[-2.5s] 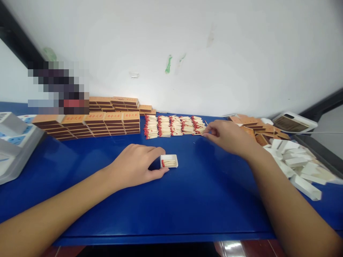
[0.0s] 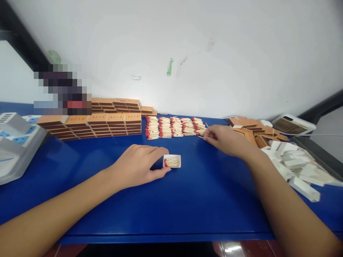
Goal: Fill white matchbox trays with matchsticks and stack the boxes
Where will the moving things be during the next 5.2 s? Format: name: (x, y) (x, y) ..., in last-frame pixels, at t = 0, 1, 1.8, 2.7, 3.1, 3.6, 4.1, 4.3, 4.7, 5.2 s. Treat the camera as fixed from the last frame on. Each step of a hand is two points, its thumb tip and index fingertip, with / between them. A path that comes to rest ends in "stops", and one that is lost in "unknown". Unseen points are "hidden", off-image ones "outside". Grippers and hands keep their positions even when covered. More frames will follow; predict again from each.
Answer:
red-tipped matchstick: hidden hidden (191, 144) (183, 153) (184, 153) (184, 153) (183, 152) (174, 154) (171, 162) hidden
red-tipped matchstick: hidden hidden hidden hidden (187, 160) (170, 161) hidden hidden hidden hidden
right hand: (208, 139)/(207, 142) (187, 144)/(188, 147) (194, 143)/(197, 148) (185, 152)/(189, 155) (189, 156)/(193, 158) (176, 159)/(178, 161) (186, 151)/(189, 154) (178, 154)/(181, 157) (177, 159)/(178, 160) (198, 137)/(200, 138)

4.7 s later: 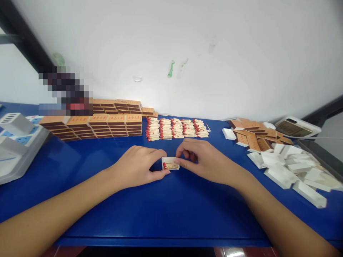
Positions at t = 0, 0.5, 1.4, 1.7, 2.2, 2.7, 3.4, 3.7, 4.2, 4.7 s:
red-tipped matchstick: hidden hidden (202, 137) (196, 140) (169, 156) (170, 160) hidden hidden hidden hidden
red-tipped matchstick: hidden hidden hidden hidden hidden hidden hidden (202, 137) (198, 137) (171, 159)
right hand: (177, 160)/(179, 161) (199, 138)/(201, 140) (206, 137)/(207, 140) (196, 140)/(199, 144) (175, 156)/(176, 159) (177, 159)/(178, 161) (189, 145)/(190, 147) (205, 136)/(204, 138) (200, 138)/(202, 142) (176, 158)/(174, 160)

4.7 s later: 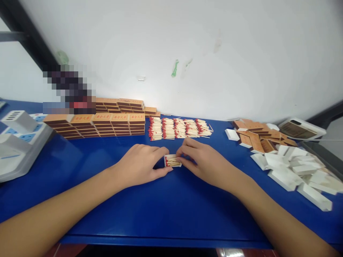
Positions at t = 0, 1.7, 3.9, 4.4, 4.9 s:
red-tipped matchstick: hidden hidden (206, 137) (197, 142) hidden
right hand: (179, 157)/(177, 159) (180, 154)/(180, 157) (212, 137)/(211, 140) (202, 141)/(203, 146) (186, 147)/(185, 150)

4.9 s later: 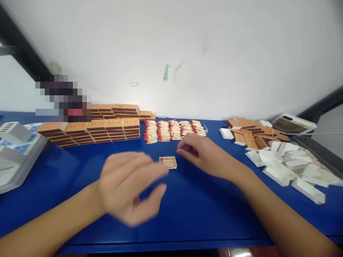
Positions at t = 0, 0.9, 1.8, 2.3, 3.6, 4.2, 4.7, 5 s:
red-tipped matchstick: hidden hidden (198, 141) (169, 159) (167, 155) hidden hidden hidden
left hand: (154, 192)/(161, 181) (164, 169)/(162, 159) (162, 166)/(161, 157) (164, 168)/(163, 159) (163, 163)/(161, 156) (164, 166)/(160, 162) (164, 166)/(161, 160) (164, 167)/(162, 160)
right hand: (181, 150)/(181, 153) (189, 142)/(191, 146) (204, 139)/(206, 144) (174, 158)/(174, 161) (171, 153)/(174, 156) (167, 160)/(168, 162) (168, 160)/(169, 163) (170, 161)/(171, 164)

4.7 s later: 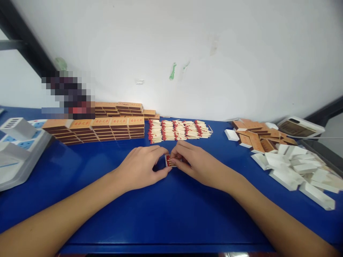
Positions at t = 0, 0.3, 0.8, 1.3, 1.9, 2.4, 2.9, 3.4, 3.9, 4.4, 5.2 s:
red-tipped matchstick: hidden hidden (182, 140) (180, 145) (173, 158) (172, 158) hidden hidden hidden hidden hidden
red-tipped matchstick: hidden hidden hidden hidden hidden hidden hidden hidden (182, 141) (184, 144) (173, 155)
right hand: (173, 160)/(174, 163) (175, 161)/(176, 164) (183, 141)/(184, 142) (183, 145)/(185, 148) (178, 157)/(178, 160) (176, 158)/(177, 162) (179, 159)/(180, 162) (185, 143)/(181, 144) (184, 135)/(180, 134) (185, 135)/(184, 138) (180, 154)/(177, 156)

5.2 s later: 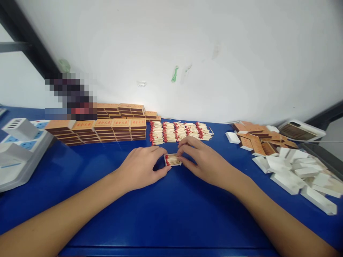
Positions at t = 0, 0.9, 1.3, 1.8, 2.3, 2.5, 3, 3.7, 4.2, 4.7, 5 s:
white matchbox tray: (173, 160) (171, 160) (174, 161) (175, 162) (174, 162) (174, 162) (177, 164) (176, 163) (175, 157) (173, 153) (174, 157)
red-tipped matchstick: hidden hidden (192, 140) (192, 142) (178, 157) (174, 160) hidden hidden hidden hidden hidden
red-tipped matchstick: hidden hidden (182, 144) (182, 144) (182, 144) (182, 144) (182, 144) (183, 146) (182, 152) (174, 150) (174, 155)
left hand: (168, 166)/(166, 158) (169, 165)/(166, 159) (169, 167)/(167, 158) (170, 168)/(169, 158) (170, 168)/(169, 159) (169, 167)/(168, 158) (171, 169)/(170, 160) (170, 168)/(170, 159) (169, 164)/(167, 156) (170, 159)/(168, 150) (171, 163)/(169, 154)
right hand: (182, 156)/(178, 158) (174, 160)/(175, 165) (195, 141)/(194, 144) (196, 142)/(199, 145) (184, 154)/(184, 157) (181, 160)/(182, 164) (186, 149)/(182, 148) (185, 145)/(187, 148) (181, 145)/(179, 145) (176, 149)/(177, 150) (175, 154)/(176, 156)

